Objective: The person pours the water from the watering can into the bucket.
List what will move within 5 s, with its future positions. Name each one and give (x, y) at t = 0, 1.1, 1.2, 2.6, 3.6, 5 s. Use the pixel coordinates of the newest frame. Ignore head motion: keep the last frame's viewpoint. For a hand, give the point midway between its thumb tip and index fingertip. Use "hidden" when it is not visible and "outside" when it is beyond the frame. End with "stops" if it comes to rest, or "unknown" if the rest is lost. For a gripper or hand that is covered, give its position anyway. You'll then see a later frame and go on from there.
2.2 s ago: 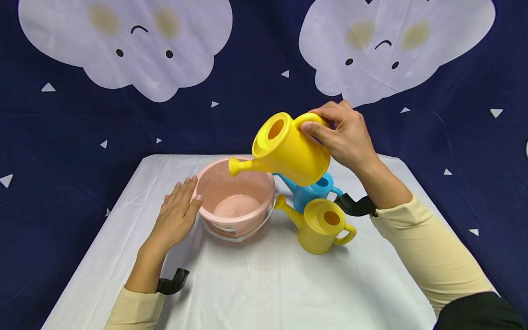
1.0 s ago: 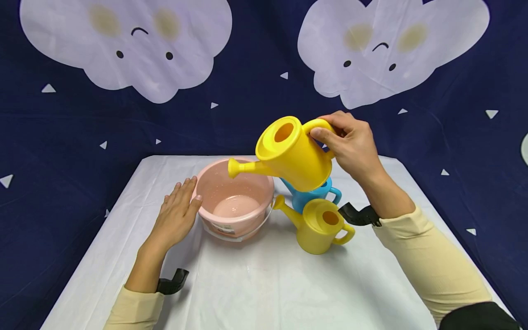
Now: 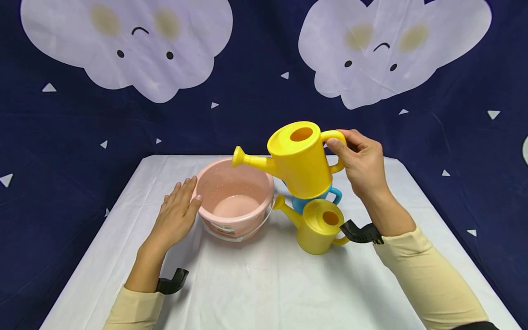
yellow watering can: (302, 160) (318, 181) (319, 185) (327, 217) (329, 242) (320, 261)
right hand: (330, 137) (354, 166) (356, 170) (366, 212) (367, 240) (353, 265)

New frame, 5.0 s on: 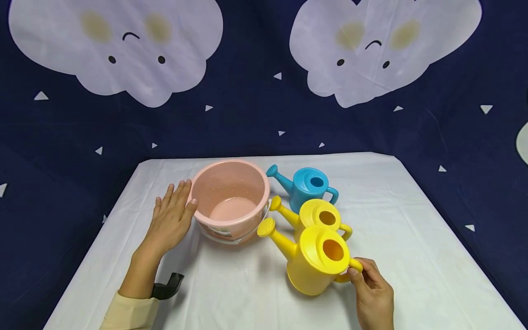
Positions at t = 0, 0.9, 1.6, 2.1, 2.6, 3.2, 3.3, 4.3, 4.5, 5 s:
right hand: (350, 264) (344, 271) (343, 273) (343, 271) (352, 263) (350, 252) (351, 250) (352, 230) (350, 230) (346, 231)

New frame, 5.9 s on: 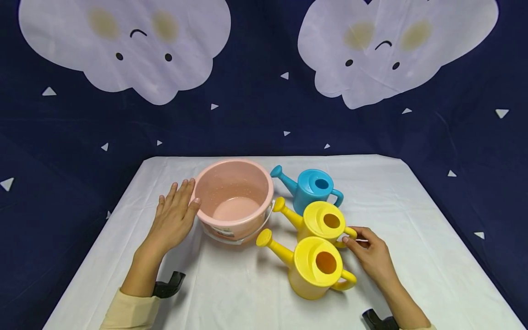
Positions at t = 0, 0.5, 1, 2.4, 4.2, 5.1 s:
yellow watering can: (322, 225) (322, 225) (322, 224) (327, 220) (337, 208) (335, 198)
right hand: (346, 233) (345, 234) (345, 235) (351, 230) (367, 211) (366, 197)

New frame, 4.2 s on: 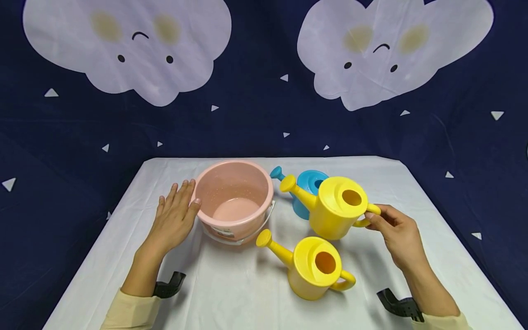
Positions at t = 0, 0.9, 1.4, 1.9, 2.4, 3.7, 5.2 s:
yellow watering can: (337, 208) (334, 199) (332, 194) (329, 189) (325, 185) (316, 176) (312, 171)
right hand: (366, 212) (365, 197) (363, 190) (359, 183) (355, 176) (345, 163) (335, 151)

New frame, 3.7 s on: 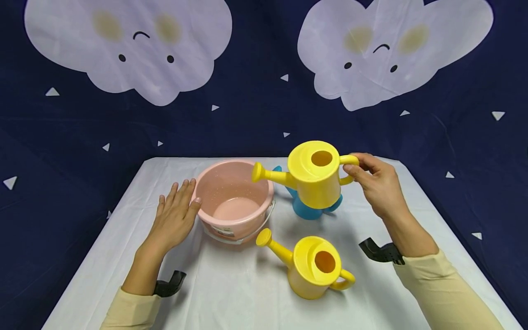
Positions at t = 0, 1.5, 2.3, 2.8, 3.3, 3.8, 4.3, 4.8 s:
yellow watering can: (316, 175) (312, 170) (310, 165) (309, 164) (308, 162) stops
right hand: (345, 162) (335, 150) (328, 144) (327, 141) (324, 139) (320, 136) stops

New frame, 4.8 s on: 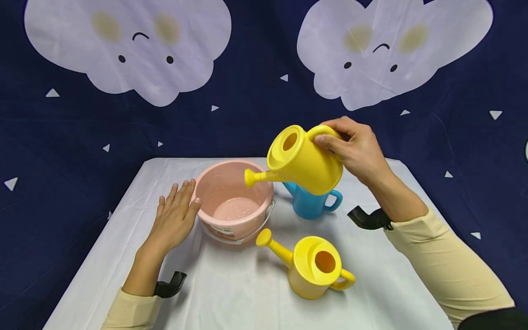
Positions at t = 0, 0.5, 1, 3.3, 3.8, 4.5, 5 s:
yellow watering can: (305, 159) (306, 160) (305, 159) (300, 156) (299, 155) (295, 154) (293, 154)
right hand: (317, 134) (316, 133) (314, 132) (304, 126) (302, 125) (296, 124) (294, 124)

